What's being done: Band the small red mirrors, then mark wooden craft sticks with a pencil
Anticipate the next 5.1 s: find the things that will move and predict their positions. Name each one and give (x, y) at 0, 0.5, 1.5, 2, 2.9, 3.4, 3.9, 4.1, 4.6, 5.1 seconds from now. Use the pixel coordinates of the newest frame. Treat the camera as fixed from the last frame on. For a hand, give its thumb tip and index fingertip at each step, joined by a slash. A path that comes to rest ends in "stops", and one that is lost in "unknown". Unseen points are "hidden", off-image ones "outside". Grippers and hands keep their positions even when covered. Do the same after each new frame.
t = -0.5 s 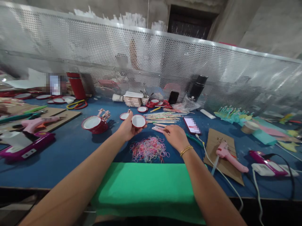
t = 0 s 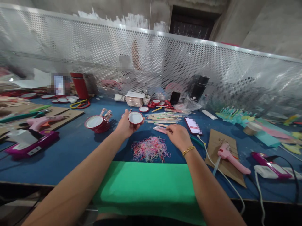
small round red-rimmed mirror: (135, 118) (132, 117) (132, 116) (140, 122) (149, 135) stops
left hand: (128, 110)/(140, 113) (122, 109)/(136, 112) (123, 109)/(137, 111) (142, 119)/(144, 119) (156, 133)/(154, 133) (154, 134)/(152, 134) (154, 136)/(153, 134) (153, 134)/(152, 135) (155, 135)/(153, 135) (153, 132)/(150, 136)
right hand: (167, 130)/(166, 131) (169, 130)/(168, 131) (165, 136)/(162, 134) (165, 139)/(162, 140) (155, 131)/(153, 131) stops

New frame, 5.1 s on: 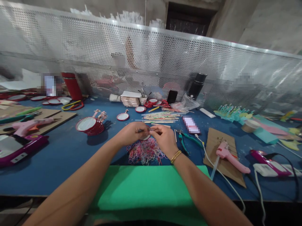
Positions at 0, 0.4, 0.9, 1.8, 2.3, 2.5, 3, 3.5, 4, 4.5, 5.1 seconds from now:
small round red-rimmed mirror: (145, 136) (142, 131) (147, 132) (146, 128) (148, 132) (148, 131) (148, 134) (146, 131) (147, 132) stops
left hand: (149, 133)/(146, 138) (145, 130)/(146, 132) (151, 128)/(153, 129) (150, 126)/(145, 123) (152, 129)/(148, 126) (151, 128)/(148, 126) (152, 130)/(150, 129) (154, 132)/(150, 126) (155, 133)/(149, 127) (154, 130)/(150, 123) (151, 140)/(156, 124)
right hand: (150, 132)/(149, 130) (151, 132)/(149, 134) (157, 126)/(160, 109) (147, 140)/(152, 122) (147, 140)/(150, 124) (147, 139)/(150, 124) (147, 142)/(149, 126) (149, 138)/(149, 124) (156, 128)/(154, 125) (152, 128)/(151, 124) (154, 129)/(154, 126)

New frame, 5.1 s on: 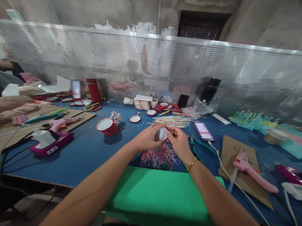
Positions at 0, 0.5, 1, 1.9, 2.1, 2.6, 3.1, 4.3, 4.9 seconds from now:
small round red-rimmed mirror: (161, 134) (163, 137) (164, 136) (164, 135) (165, 134) (160, 128) (154, 126) (155, 128) (155, 129)
left hand: (163, 143)/(169, 127) (163, 146)/(168, 130) (163, 143)/(169, 131) (163, 130)/(166, 127) (165, 132)/(166, 130) (160, 128)/(159, 128) (155, 125)/(153, 126) (154, 128)/(159, 124) (155, 129)/(159, 126)
right hand: (167, 132)/(166, 129) (167, 134)/(166, 132) (166, 132)/(166, 131) (169, 130)/(170, 128) (170, 130)/(171, 128) (174, 128)/(172, 126) (170, 139)/(167, 138) (170, 140)/(166, 137) (176, 143)/(175, 146)

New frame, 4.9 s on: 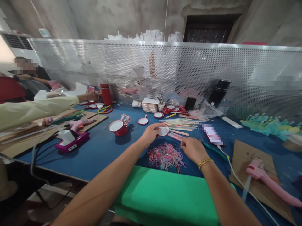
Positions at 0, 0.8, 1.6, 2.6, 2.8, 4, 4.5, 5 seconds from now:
small round red-rimmed mirror: (163, 131) (168, 134) (167, 131) (167, 131) (167, 130) (167, 134) (168, 131) (163, 128)
left hand: (162, 130)/(166, 127) (172, 138)/(170, 139) (168, 135)/(167, 136) (170, 133)/(167, 133) (169, 133)/(166, 130) (171, 136)/(169, 127) (173, 136)/(173, 136) (165, 133)/(165, 135)
right hand: (183, 145)/(182, 148) (173, 138)/(170, 135) (172, 136)/(171, 136) (177, 133)/(179, 122) (171, 139)/(176, 123) (167, 146)/(175, 126) (174, 135)/(176, 128) (174, 139)/(171, 139)

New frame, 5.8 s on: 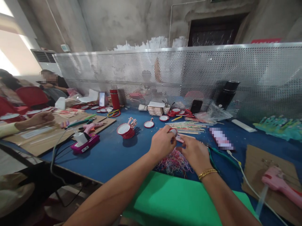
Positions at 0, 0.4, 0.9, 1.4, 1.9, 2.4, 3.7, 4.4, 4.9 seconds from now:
small round red-rimmed mirror: (173, 132) (172, 132) (177, 137) (177, 137) (177, 136) (176, 135) (172, 140) stops
left hand: (173, 139)/(174, 140) (174, 133)/(176, 132) (177, 138)/(177, 126) (177, 137)/(178, 128) (178, 135)/(177, 128) (177, 133)/(176, 128) (174, 134)/(174, 133) (175, 132)/(174, 134) (182, 144)/(177, 131)
right hand: (180, 145)/(179, 138) (177, 143)/(182, 129) (176, 147)/(179, 127) (175, 146)/(177, 130) (174, 144)/(177, 130) (175, 141)/(178, 130) (176, 137)/(176, 138) (176, 137)/(176, 138) (180, 135)/(179, 134)

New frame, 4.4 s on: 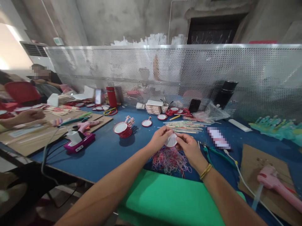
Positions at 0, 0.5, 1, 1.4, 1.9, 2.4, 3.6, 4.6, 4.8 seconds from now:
small round red-rimmed mirror: (171, 139) (172, 138) (174, 140) (175, 141) (176, 138) (173, 134) (172, 138) (167, 133) (166, 131)
left hand: (173, 131)/(172, 133) (180, 144)/(175, 130) (180, 151)/(179, 132) (175, 150)/(179, 132) (179, 145)/(176, 127) (174, 133)/(172, 133) (175, 135)/(175, 134) (167, 131)/(168, 124) (166, 130)/(166, 121)
right hand: (174, 137)/(174, 137) (178, 135)/(177, 133) (179, 139)/(177, 135) (179, 140)/(177, 136) (181, 138)/(179, 134) (182, 133)/(180, 131) (173, 146)/(174, 129) (176, 146)/(173, 146) (171, 147)/(167, 145)

